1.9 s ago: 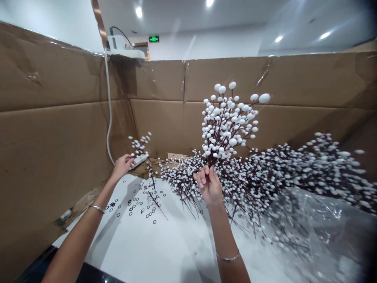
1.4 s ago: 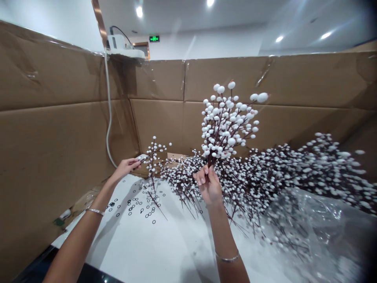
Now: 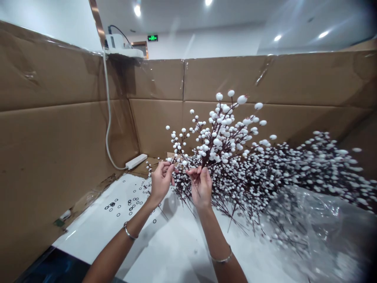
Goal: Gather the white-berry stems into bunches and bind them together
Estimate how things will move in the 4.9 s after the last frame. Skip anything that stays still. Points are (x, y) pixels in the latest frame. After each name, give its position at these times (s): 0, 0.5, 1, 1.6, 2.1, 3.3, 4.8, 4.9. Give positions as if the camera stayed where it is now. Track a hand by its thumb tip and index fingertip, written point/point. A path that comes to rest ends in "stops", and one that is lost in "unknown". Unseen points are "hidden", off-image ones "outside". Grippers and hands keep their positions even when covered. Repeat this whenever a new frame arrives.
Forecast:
bunch of white-berry stems: (223, 138) (228, 132) (208, 141) (200, 144) (234, 138) (243, 136) hidden (212, 137)
white-berry stem: (178, 144) (175, 140) (168, 144) (165, 150) (170, 168) (182, 176) (173, 137) (183, 135)
left hand: (174, 166)/(172, 167) (166, 158)/(164, 159) (156, 156)/(156, 154) (150, 159)/(149, 160) (159, 175)/(159, 175) (179, 179)/(177, 180) (181, 163)/(181, 161) (190, 164)/(189, 163)
right hand: (204, 168)/(197, 174) (210, 165)/(203, 172) (210, 167)/(209, 175) (208, 168)/(210, 175) (223, 162)/(219, 169) (228, 165)/(225, 174) unknown

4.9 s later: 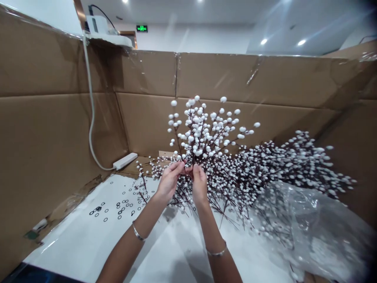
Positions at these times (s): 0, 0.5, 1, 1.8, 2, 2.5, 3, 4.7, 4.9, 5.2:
bunch of white-berry stems: (206, 135) (193, 138) (180, 139) (229, 142) (249, 151) (207, 161) (198, 165) (179, 168) (179, 167) (174, 161)
white-berry stem: hidden hidden hidden (168, 193) (162, 185) (169, 162) hidden hidden hidden hidden
white-berry stem: hidden hidden hidden hidden hidden (113, 228) (113, 228) (132, 203) (129, 200) (130, 171)
left hand: (184, 163)/(183, 163) (186, 162)/(182, 163) (181, 165)/(181, 171) (164, 208)/(165, 208) (160, 196)/(161, 197) (184, 192)/(183, 192) (187, 197)/(183, 196) (143, 206)/(135, 211) (139, 202)/(135, 207) (148, 192)/(145, 189)
right hand: (196, 165)/(190, 170) (189, 166)/(184, 173) (181, 168)/(178, 175) (217, 176)/(216, 185) (233, 184)/(230, 193) (199, 195)/(192, 200) (192, 203)/(189, 207) (177, 201)/(176, 208) (177, 200)/(175, 206) (170, 193)/(167, 199)

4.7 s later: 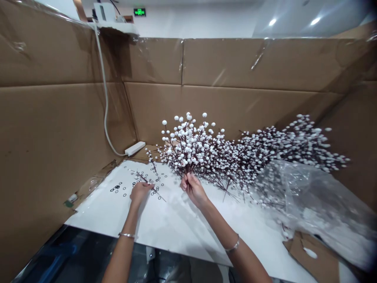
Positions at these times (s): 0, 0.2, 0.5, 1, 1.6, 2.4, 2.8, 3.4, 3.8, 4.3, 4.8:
bunch of white-berry stems: (188, 147) (189, 146) (184, 142) (190, 143) (181, 146) (181, 146) (190, 144) (190, 138) (185, 137) (177, 138) (174, 137)
white-berry stem: (154, 167) (154, 167) (154, 167) (154, 167) (154, 167) (154, 167) (152, 161) (168, 137) hidden hidden hidden
white-berry stem: (146, 182) (145, 178) (148, 149) (170, 142) hidden hidden hidden hidden hidden hidden hidden
left hand: (156, 184)/(150, 188) (153, 180)/(150, 184) (164, 166)/(160, 165) (181, 159)/(178, 157) (184, 177)/(190, 179) (177, 178)/(176, 179) (159, 170)/(154, 172) (178, 160)/(175, 163) (182, 162)/(179, 161) (187, 163)/(190, 170) (187, 161)/(189, 169)
right hand: (188, 173)/(187, 180) (188, 172)/(186, 179) (182, 168)/(179, 175) (187, 169)/(185, 171) (185, 174)/(184, 177) (184, 173)/(183, 182) (190, 168)/(188, 176) (185, 161)/(181, 168) (184, 162)/(181, 169) (179, 164)/(177, 170) (179, 164)/(177, 173)

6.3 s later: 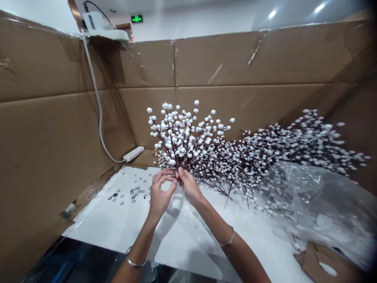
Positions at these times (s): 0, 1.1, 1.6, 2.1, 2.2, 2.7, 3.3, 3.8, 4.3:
bunch of white-berry stems: (183, 139) (238, 115) (237, 114) (238, 115) (239, 114) (244, 112) (247, 112) (218, 118) (197, 124)
white-berry stem: hidden hidden hidden (164, 159) (164, 159) (166, 168) (158, 167) (154, 148) (162, 127)
left hand: (175, 180)/(176, 183) (165, 172)/(163, 171) unknown
right hand: (180, 167)/(177, 178) (226, 149)/(222, 160) (224, 149)/(221, 161) (224, 149)/(221, 161) (225, 150)/(221, 161) (230, 149)/(225, 160) (232, 149)/(228, 160) (209, 153)/(205, 164) (197, 159)/(195, 168)

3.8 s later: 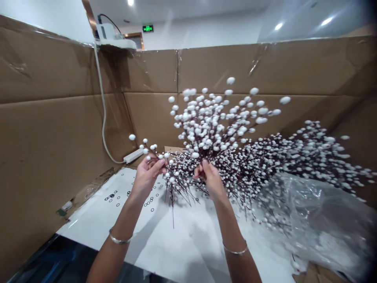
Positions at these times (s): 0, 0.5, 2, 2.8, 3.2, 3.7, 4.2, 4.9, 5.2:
bunch of white-berry stems: (215, 126) (195, 130) (210, 129) (214, 127) (215, 127) (218, 127) (218, 127) (216, 129) (220, 131)
white-berry stem: (150, 152) (159, 132) hidden hidden hidden hidden hidden hidden hidden
white-berry stem: (172, 193) (172, 193) (172, 192) (172, 193) (166, 186) (159, 174) (154, 160) (151, 142) (149, 133)
left hand: (164, 161)/(159, 160) (173, 144)/(168, 142) (175, 183)/(169, 183) (174, 187)/(166, 189) (170, 191)/(166, 188) (151, 178)/(153, 178) (149, 159)/(151, 160) unknown
right hand: (205, 160)/(201, 170) (192, 165)/(190, 174) (199, 161)/(198, 171) (203, 161)/(202, 169) (205, 160)/(204, 170) stops

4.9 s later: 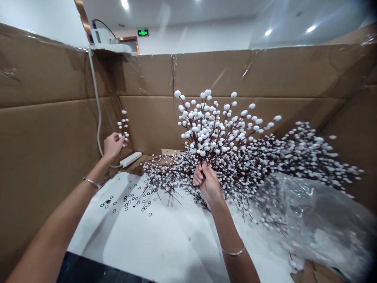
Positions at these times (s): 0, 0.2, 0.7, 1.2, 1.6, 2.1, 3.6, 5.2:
bunch of white-berry stems: (212, 131) (215, 134) (206, 137) (198, 138) (174, 141) (174, 144) (173, 141) (160, 150)
white-berry stem: (147, 145) (146, 137) (171, 137) hidden hidden hidden hidden hidden
right hand: (203, 162)/(201, 171) (203, 162)/(200, 170) (197, 163)/(191, 171) (193, 165)/(190, 170) (179, 172)/(178, 179) (177, 172)/(176, 178) (173, 176)/(171, 185) (165, 181)/(165, 192)

